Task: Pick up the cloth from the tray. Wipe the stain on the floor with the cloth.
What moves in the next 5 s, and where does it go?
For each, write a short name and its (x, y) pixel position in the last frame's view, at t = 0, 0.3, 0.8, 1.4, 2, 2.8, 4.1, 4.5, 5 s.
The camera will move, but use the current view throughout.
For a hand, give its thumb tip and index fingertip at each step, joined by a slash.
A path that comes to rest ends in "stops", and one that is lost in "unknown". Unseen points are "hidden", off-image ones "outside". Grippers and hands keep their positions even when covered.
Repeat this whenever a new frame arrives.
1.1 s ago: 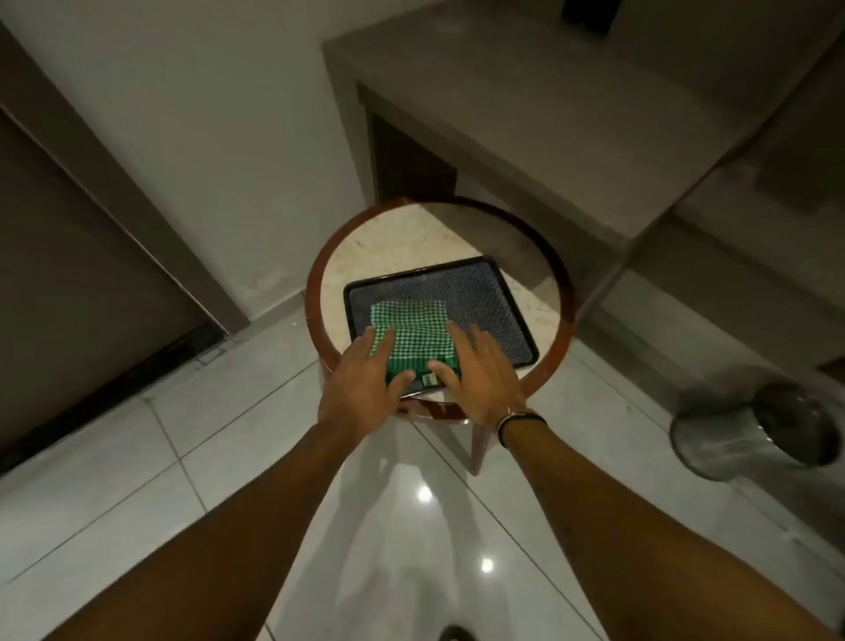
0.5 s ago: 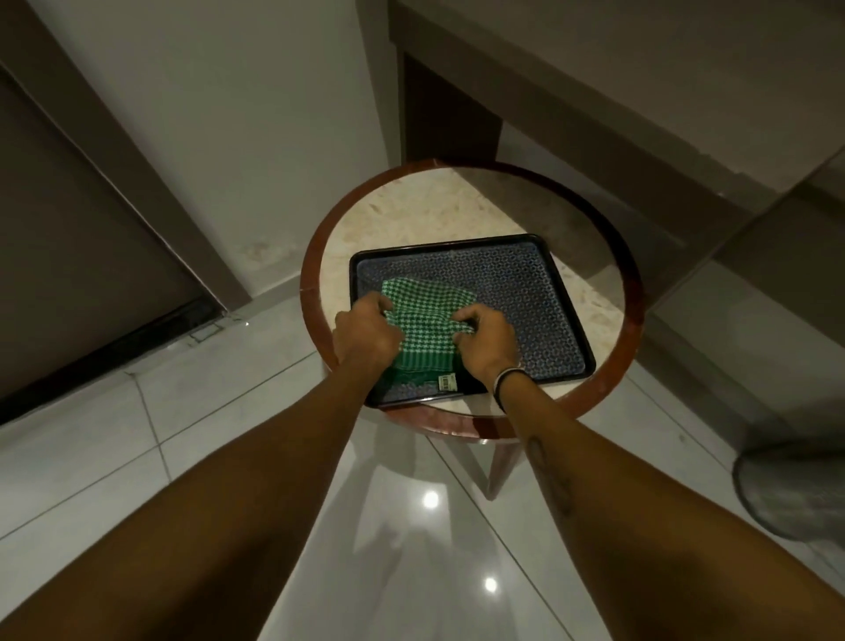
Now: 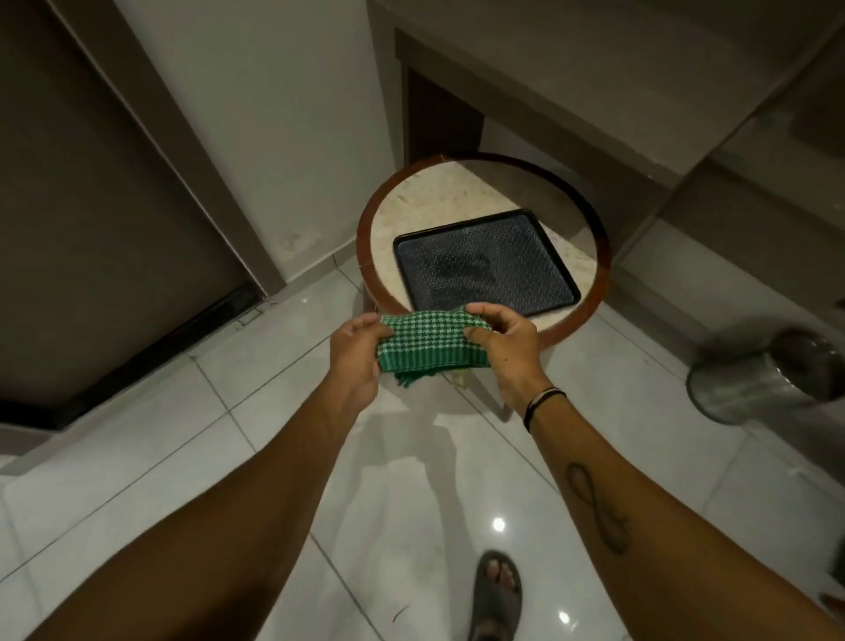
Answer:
green checkered cloth: (432, 344) (364, 507) outside outside outside (397, 588) (402, 615) (375, 560) (408, 546)
left hand: (391, 336)/(388, 322) (337, 500)/(334, 485) outside outside (339, 634)/(321, 594) (331, 620)/(311, 579) (332, 623)/(316, 581) (329, 620)/(317, 582) (322, 617)/(315, 583)
right hand: (467, 335)/(466, 311) (404, 511)/(397, 478) outside outside outside/(381, 630) (379, 583)/(398, 558) (386, 617)/(400, 583) (358, 561)/(375, 532) (387, 537)/(415, 519)

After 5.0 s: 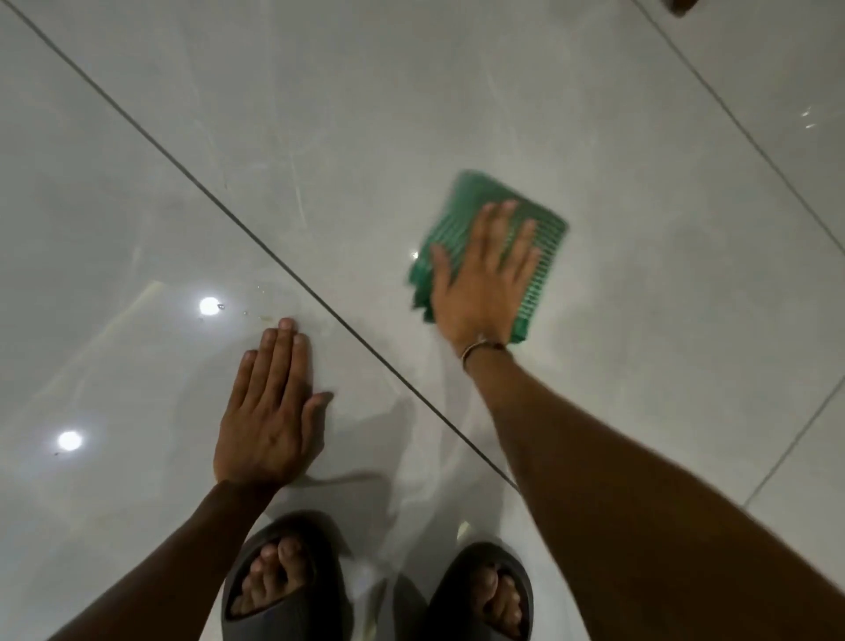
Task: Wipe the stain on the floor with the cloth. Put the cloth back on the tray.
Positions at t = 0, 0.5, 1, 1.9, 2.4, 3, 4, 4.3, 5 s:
green checkered cloth: (490, 256) (322, 300) (237, 247) (383, 327) (508, 398) (642, 340) (465, 359) (478, 364) hidden
left hand: (317, 392)/(291, 336) (201, 390)/(128, 362) (202, 398)/(133, 364) (204, 397)/(133, 360) (337, 328)/(313, 274) (388, 298)/(374, 238) (357, 327)/(329, 283) (461, 350)/(450, 343) unknown
right hand: (441, 241)/(498, 208) (268, 302)/(309, 239) (185, 264)/(192, 194) (344, 345)/(347, 279) (459, 412)/(476, 349) (588, 325)/(630, 282) (446, 355)/(484, 300) (495, 353)/(495, 345) unknown

